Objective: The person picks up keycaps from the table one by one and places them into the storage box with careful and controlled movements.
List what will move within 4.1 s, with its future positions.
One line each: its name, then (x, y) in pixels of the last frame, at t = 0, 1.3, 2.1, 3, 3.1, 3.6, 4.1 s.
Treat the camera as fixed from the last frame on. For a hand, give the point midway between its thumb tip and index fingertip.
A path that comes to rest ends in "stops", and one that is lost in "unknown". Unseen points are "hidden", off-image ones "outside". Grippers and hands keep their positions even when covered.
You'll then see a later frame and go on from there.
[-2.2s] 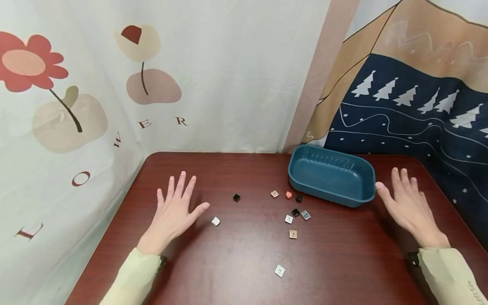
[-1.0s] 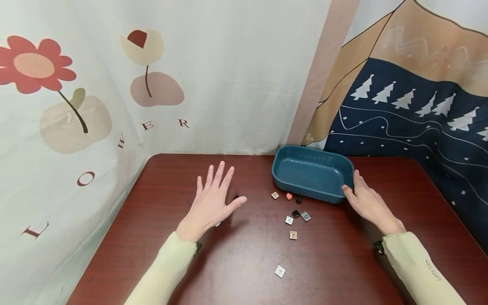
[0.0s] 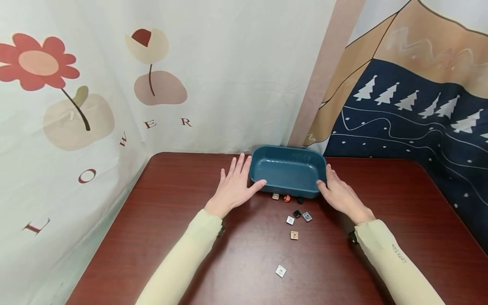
right hand: (317, 173) (314, 169) (302, 192) (266, 256) (263, 265) (262, 282) (269, 284)

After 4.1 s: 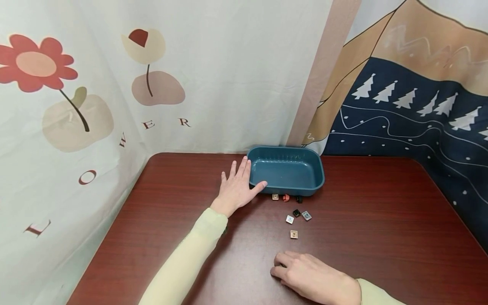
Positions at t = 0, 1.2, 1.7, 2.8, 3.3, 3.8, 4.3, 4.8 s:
white keycap: hidden (292, 228) (298, 195) (295, 169) stops
right hand: (269, 284) (284, 233) (286, 197) (287, 168) (286, 170) (286, 171) (286, 177) (285, 198)

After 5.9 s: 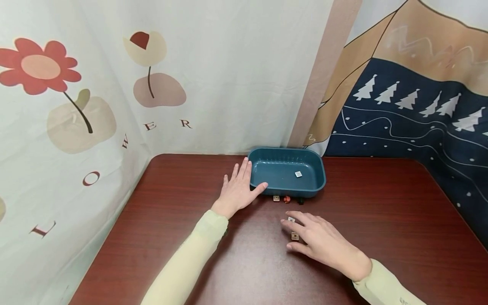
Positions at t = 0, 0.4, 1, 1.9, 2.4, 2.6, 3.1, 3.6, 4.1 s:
tan keycap: (294, 236) (294, 236) (295, 232) (295, 227) (301, 198) (302, 188) (298, 174) (294, 174) (293, 177)
right hand: (278, 235) (282, 242) (286, 245) (286, 230) (292, 200) (293, 190) (288, 176) (284, 174) (283, 178)

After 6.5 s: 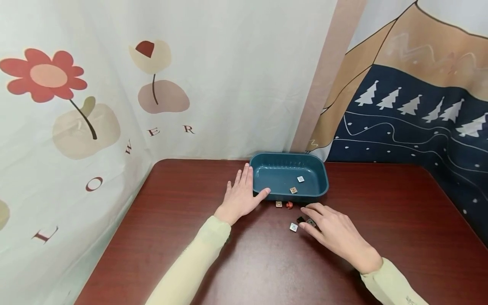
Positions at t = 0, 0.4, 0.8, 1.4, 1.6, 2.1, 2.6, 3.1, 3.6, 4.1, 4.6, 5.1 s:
blue-gray keycap: (310, 223) (310, 223) (310, 223) (310, 226) (311, 227) (312, 225) (313, 218) (313, 205) (311, 193) (306, 183) (303, 180) (303, 178)
right hand: (295, 218) (296, 224) (299, 227) (302, 230) (303, 231) (303, 229) (302, 221) (304, 207) (302, 195) (296, 185) (293, 180) (292, 180)

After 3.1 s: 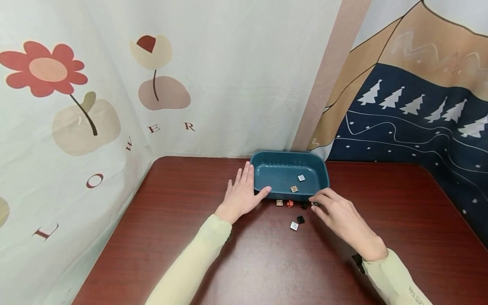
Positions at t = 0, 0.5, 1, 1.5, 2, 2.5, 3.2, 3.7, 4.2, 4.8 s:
blue-gray keycap: (315, 204) (313, 192) (308, 182) (305, 178) (304, 177) (303, 178) (303, 183) stops
right hand: (305, 206) (304, 194) (297, 184) (294, 179) (294, 179) (294, 178) (303, 179) (296, 199) (293, 212) (296, 214)

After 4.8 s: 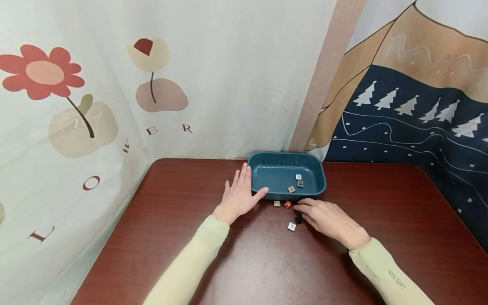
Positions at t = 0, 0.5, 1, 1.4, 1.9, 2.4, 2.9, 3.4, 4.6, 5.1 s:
black keycap: hidden (302, 209) (307, 214) (307, 215) (308, 208) (308, 192) (308, 183) (307, 180) (305, 181) (302, 185)
right hand: (293, 214) (298, 215) (300, 217) (301, 218) (300, 211) (300, 194) (299, 184) (297, 180) (295, 180) (294, 185)

